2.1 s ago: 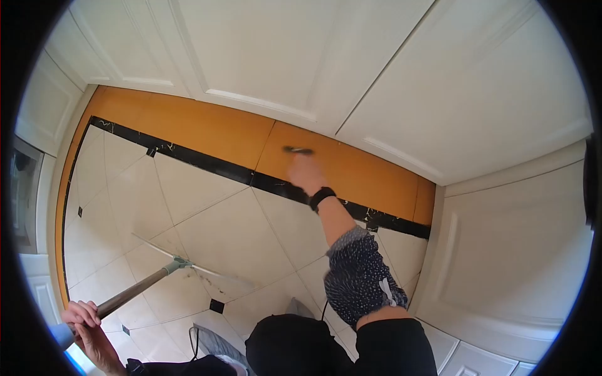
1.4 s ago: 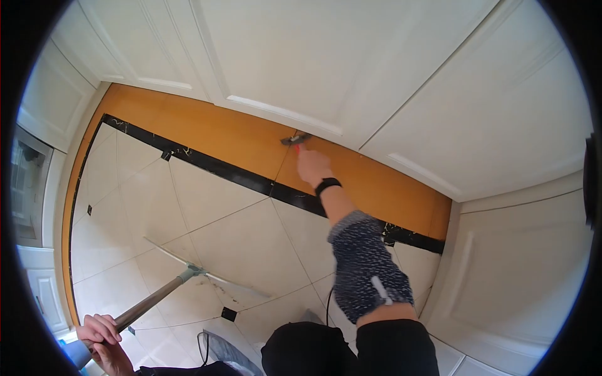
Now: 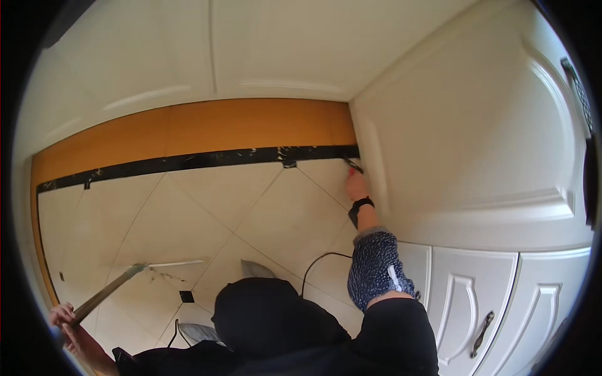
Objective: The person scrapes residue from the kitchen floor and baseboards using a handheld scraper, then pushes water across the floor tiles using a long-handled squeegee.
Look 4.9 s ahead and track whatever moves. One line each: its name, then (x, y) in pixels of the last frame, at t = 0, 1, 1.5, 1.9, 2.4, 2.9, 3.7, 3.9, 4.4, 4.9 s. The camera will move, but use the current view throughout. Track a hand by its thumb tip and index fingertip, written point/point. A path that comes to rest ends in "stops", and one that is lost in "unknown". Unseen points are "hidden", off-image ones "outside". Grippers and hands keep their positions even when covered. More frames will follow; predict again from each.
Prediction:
red-handled scraper: (353, 169) (143, 274) (158, 203) (127, 249) (110, 299) (102, 304) (158, 196) (201, 196) (223, 198) hidden
long-handled squeegee with blue grips: (106, 291) hidden (93, 364) hidden hidden hidden hidden hidden hidden hidden
right hand: (350, 173)/(351, 176) (150, 269)/(146, 269) (163, 206)/(161, 200) (134, 245)/(131, 240) (112, 293)/(111, 291) (107, 305)/(107, 302) (163, 196)/(160, 184) (209, 201)/(206, 183) (243, 235)/(252, 223) unknown

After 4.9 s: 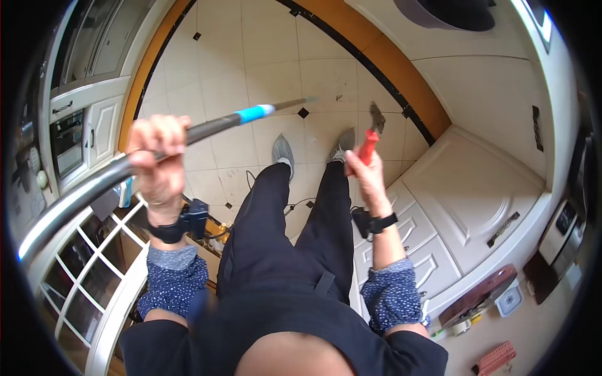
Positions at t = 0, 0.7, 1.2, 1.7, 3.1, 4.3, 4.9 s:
red-handled scraper: (373, 136) (373, 169) (445, 156) (316, 229) (148, 201) (146, 202) (196, 186)
long-handled squeegee with blue grips: (221, 124) (287, 264) (395, 249) (244, 304) (129, 268) (130, 268) (173, 263)
left hand: (134, 165)/(157, 147) outside outside outside/(155, 374) (87, 343)/(93, 344) (118, 370)/(123, 369) (120, 353)/(128, 356)
right hand: (347, 152)/(353, 155) (340, 172)/(351, 151) (423, 163)/(423, 156) (292, 235)/(291, 233) (150, 219)/(153, 216) (148, 218)/(151, 217) (200, 207)/(203, 203)

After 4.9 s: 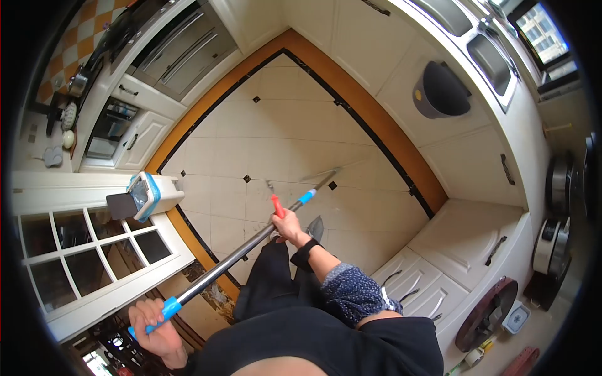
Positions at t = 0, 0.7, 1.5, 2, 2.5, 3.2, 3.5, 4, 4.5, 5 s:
red-handled scraper: (275, 198) (377, 226) (336, 190) (356, 199) (373, 206) outside outside outside (280, 346) (248, 332)
long-handled squeegee with blue grips: (259, 238) (328, 244) (305, 162) (321, 164) (334, 165) (306, 172) (298, 197) (308, 206) (282, 289) (277, 356)
left hand: (139, 313)/(145, 323) (265, 302)/(243, 289) (211, 161)/(199, 157) unknown
right hand: (273, 215)/(273, 214) (362, 222)/(361, 222) (329, 189)/(330, 191) unknown

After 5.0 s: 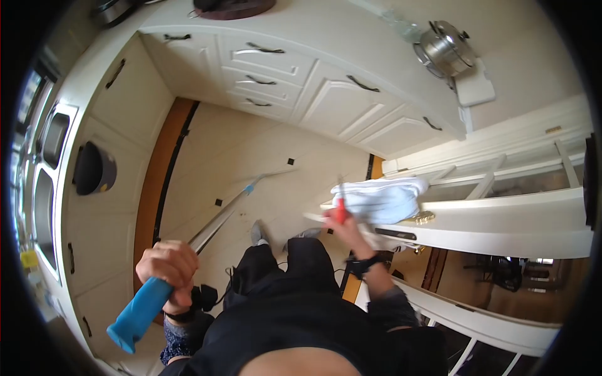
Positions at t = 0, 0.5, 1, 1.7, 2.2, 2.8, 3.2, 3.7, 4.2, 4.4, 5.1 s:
red-handled scraper: (340, 204) (344, 171) (378, 164) (380, 165) (375, 170) (339, 181) (359, 213) (373, 232) (388, 191) (399, 180) (399, 160)
long-handled squeegee with blue grips: (212, 224) (326, 194) (372, 176) (375, 179) (369, 184) (337, 197) (373, 230) (435, 251) (399, 196) (406, 173) (419, 158)
white glass-paned door: (470, 197) (470, 197) (470, 197) (470, 197) (470, 197) (470, 197) (475, 213) (474, 214) (460, 221) stops
left hand: (193, 305)/(180, 282) (328, 288)/(315, 251) (392, 204)/(387, 204) (394, 205)/(390, 204) (399, 211)/(386, 210) (360, 258)/(344, 250) (361, 289)/(336, 273) (428, 307)/(418, 303) (462, 217)/(452, 211) (459, 168)/(446, 160) (467, 155)/(461, 151)
right hand: (326, 217)/(327, 212) (322, 178)/(323, 173) (365, 164)/(367, 159) (367, 167)/(368, 162) (360, 175)/(360, 169) (330, 186)/(326, 182) (363, 224)/(370, 223) (372, 242)/(378, 242) (376, 191)/(377, 189) (388, 177)/(389, 176) (391, 160)/(391, 160)

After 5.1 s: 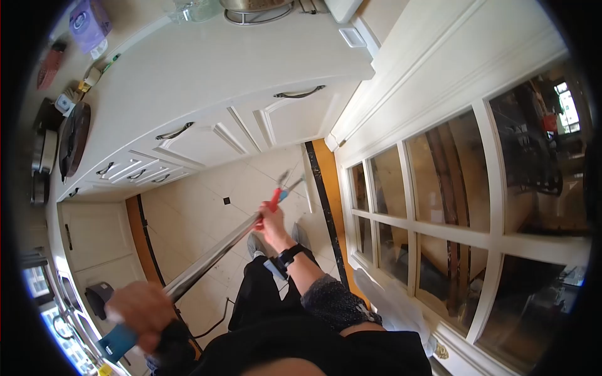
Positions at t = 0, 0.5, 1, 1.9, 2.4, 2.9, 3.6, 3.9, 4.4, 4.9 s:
red-handled scraper: (277, 193) (268, 186) (241, 208) (219, 232) (234, 211) (192, 286) (303, 157) (306, 144) (285, 147) (301, 161)
long-handled squeegee with blue grips: (230, 242) (235, 238) (209, 263) (196, 290) (214, 282) (189, 320) (231, 255) (241, 244) (242, 237) (241, 236)
left hand: (160, 335)/(148, 328) (152, 319)/(152, 320) (152, 354)/(151, 350) (158, 351)/(169, 353) (179, 335)/(186, 335) outside (207, 281)/(211, 281) (196, 262)/(202, 267) (200, 248)/(205, 253) (200, 252)/(204, 258)
right hand: (260, 205)/(262, 202) (258, 205)/(260, 202) (235, 226)/(236, 224) (220, 245)/(223, 244) (234, 225)/(237, 223) (193, 295)/(198, 296) (302, 161)/(305, 159) (306, 146)/(308, 145) (287, 152)/(287, 147) (304, 165)/(299, 159)

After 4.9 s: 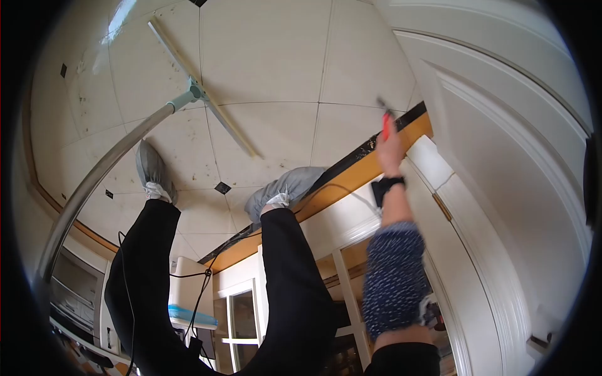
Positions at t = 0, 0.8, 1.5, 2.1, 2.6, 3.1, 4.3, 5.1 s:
red-handled scraper: (387, 119) (385, 166) (407, 146) (413, 127) (379, 171) (352, 189) (274, 177) hidden
long-handled squeegee with blue grips: (118, 152) (132, 128) (141, 124) (139, 126) (134, 125) (127, 122) (88, 194) hidden
right hand: (380, 130)/(390, 113) (385, 160)/(385, 164) (398, 144)/(396, 148) (410, 130)/(415, 128) (368, 179)/(382, 169) (343, 195)/(357, 189) (265, 182)/(276, 177) unknown

